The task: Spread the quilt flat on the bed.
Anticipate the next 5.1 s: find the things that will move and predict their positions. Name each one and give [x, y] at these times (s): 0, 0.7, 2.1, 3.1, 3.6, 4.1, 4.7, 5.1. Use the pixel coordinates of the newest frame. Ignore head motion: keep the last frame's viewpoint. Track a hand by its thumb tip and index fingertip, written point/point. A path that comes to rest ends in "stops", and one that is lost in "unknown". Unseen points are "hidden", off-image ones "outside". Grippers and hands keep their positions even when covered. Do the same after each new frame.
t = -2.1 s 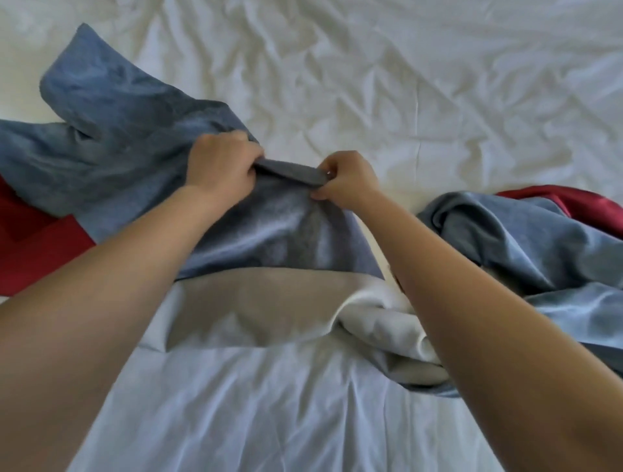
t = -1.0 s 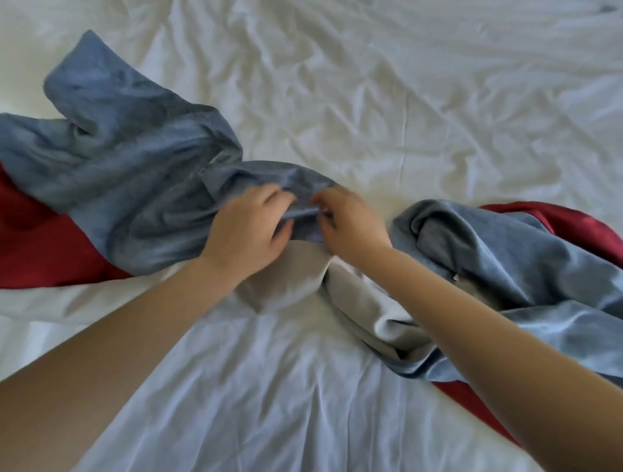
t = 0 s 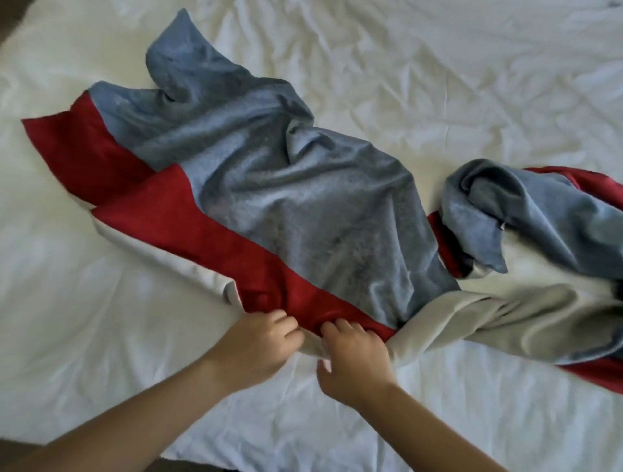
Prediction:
blue-gray quilt runner with red stripe: [336, 224] [291, 241] [171, 233] [62, 244] [73, 228] [100, 232] [75, 201] [33, 179]
left hand: [273, 353]/[279, 352] [180, 346]/[175, 358] outside outside outside outside/[3, 123] [14, 79]/[36, 82] outside
right hand: [321, 362]/[324, 344] [281, 373]/[268, 361] [34, 295]/[52, 267] outside outside [126, 116]/[128, 113] [133, 108]/[135, 115] [88, 88]/[87, 93]

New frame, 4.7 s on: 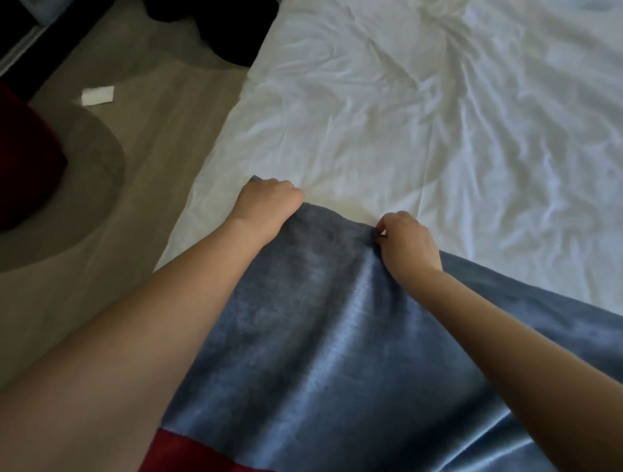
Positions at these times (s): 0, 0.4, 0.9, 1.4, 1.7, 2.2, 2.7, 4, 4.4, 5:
blue-gray quilt runner with red stripe: [355, 365] [314, 341] [323, 341] [284, 327] [310, 334] [310, 337] [348, 333] outside [387, 457] [469, 458]
left hand: [266, 199]/[282, 200] [213, 187]/[229, 184] [262, 195]/[270, 195] [205, 184]/[220, 178] [256, 190]/[263, 189] [249, 188]/[255, 180] [291, 189]/[307, 180] outside outside outside
right hand: [387, 230]/[382, 235] [342, 209]/[336, 211] [396, 217]/[396, 226] [335, 196]/[334, 200] [388, 222]/[395, 229] [368, 216]/[369, 215] [433, 211]/[423, 198] outside outside outside

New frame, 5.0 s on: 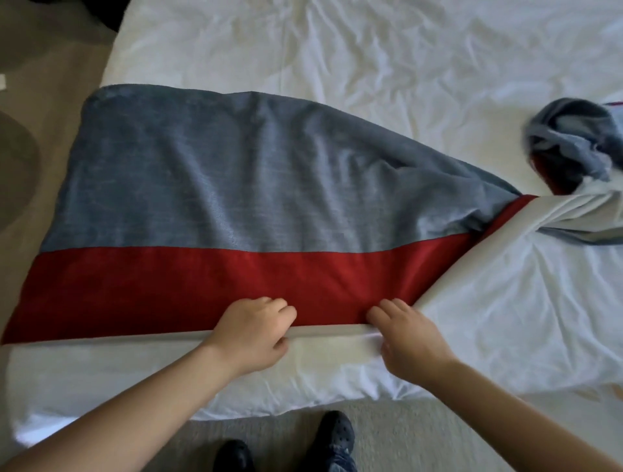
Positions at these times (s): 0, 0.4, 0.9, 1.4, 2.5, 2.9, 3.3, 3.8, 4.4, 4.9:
blue-gray quilt runner with red stripe: [316, 214] [347, 219] [381, 225] [439, 230] [465, 208] [512, 208] [572, 215] [563, 213] [613, 250] outside
left hand: [277, 351]/[276, 338] [361, 319]/[364, 320] [418, 327]/[408, 317] [440, 348]/[434, 348] [454, 140]/[456, 146] [526, 174]/[529, 162] [531, 183]/[529, 188] [612, 238]/[609, 228] [586, 199]/[588, 205] outside
right hand: [391, 345]/[373, 330] [412, 318]/[402, 309] [459, 305]/[445, 305] [518, 355]/[509, 343] [505, 163]/[496, 164] [577, 192]/[566, 190] outside outside outside outside

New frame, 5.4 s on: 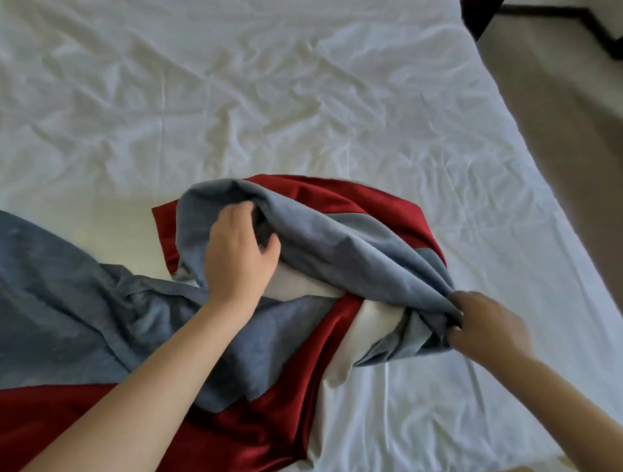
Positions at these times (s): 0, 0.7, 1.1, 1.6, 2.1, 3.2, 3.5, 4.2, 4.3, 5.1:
blue-gray quilt runner with red stripe: [282, 341] [276, 330] [286, 322] [368, 323] [399, 321] [396, 318] [403, 322] [456, 345] [462, 344] [448, 325]
left hand: [272, 228]/[254, 207] [283, 216]/[285, 193] [329, 165]/[343, 129] [420, 266]/[399, 238] [421, 251]/[436, 234] [476, 363]/[486, 357] [474, 354]/[482, 345] [485, 279]/[461, 266] [494, 302]/[459, 275] [439, 287]/[429, 284]
right hand: [451, 326]/[444, 309] [312, 228]/[308, 208] [383, 163]/[383, 152] [452, 258]/[482, 259] [536, 332]/[533, 335] [487, 251]/[522, 216] [520, 261]/[520, 246] [557, 249]/[553, 207] [512, 241]/[508, 188] [585, 295]/[553, 268]

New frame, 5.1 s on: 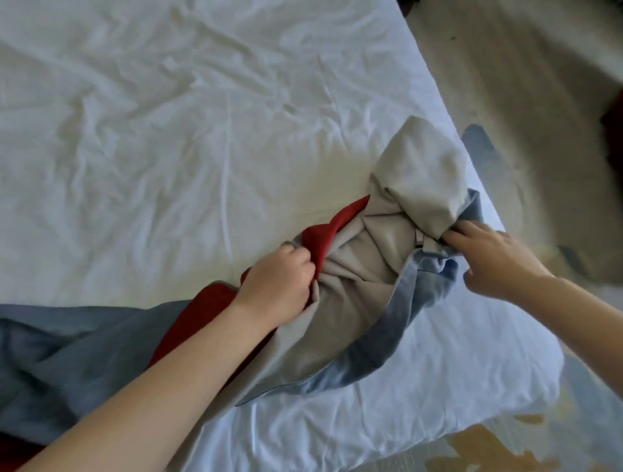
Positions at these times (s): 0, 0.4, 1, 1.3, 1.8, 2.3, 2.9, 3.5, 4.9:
blue-gray quilt runner with red stripe: [316, 316] [296, 304] [218, 252] [237, 299] [271, 305] [215, 239] [278, 317] [293, 306] [232, 216]
left hand: [310, 276]/[305, 272] [295, 240]/[273, 234] [210, 167]/[211, 160] [293, 325]/[299, 335] [287, 271]/[282, 225] [206, 197]/[216, 169] [296, 259]/[305, 254] [252, 228]/[263, 220] [188, 134]/[188, 140]
right hand: [469, 267]/[442, 240] [315, 221]/[291, 212] [310, 123]/[301, 122] [388, 280]/[375, 281] [360, 211]/[327, 190] [429, 144]/[414, 122] [446, 215]/[421, 190] [445, 235]/[437, 219] [387, 47]/[375, 45]

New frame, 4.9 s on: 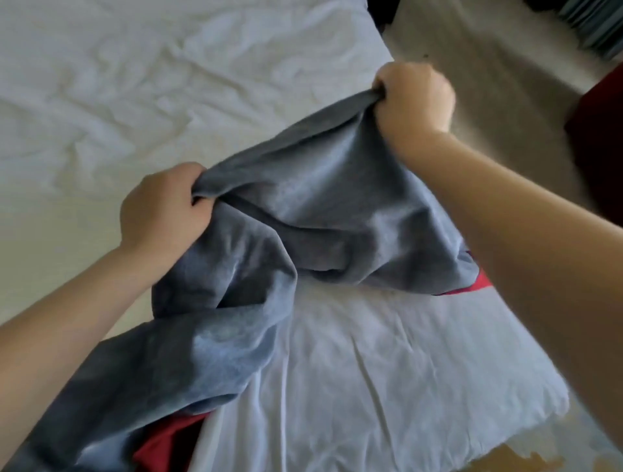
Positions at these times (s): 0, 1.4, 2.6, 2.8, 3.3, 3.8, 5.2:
blue-gray quilt runner with red stripe: [258, 272] [255, 237] [289, 323] [311, 323] [293, 334] [292, 352] [407, 310]
left hand: [204, 189]/[204, 195] [248, 292]/[241, 281] [313, 409]/[315, 395] [305, 432]/[304, 413] [312, 449]/[323, 430] outside/[338, 462] [520, 389]/[522, 381]
right hand: [393, 96]/[379, 93] [325, 241]/[314, 230] [369, 326]/[353, 323] [365, 330]/[365, 330] [350, 379]/[346, 385] [432, 399]/[424, 387] [566, 347]/[559, 350]

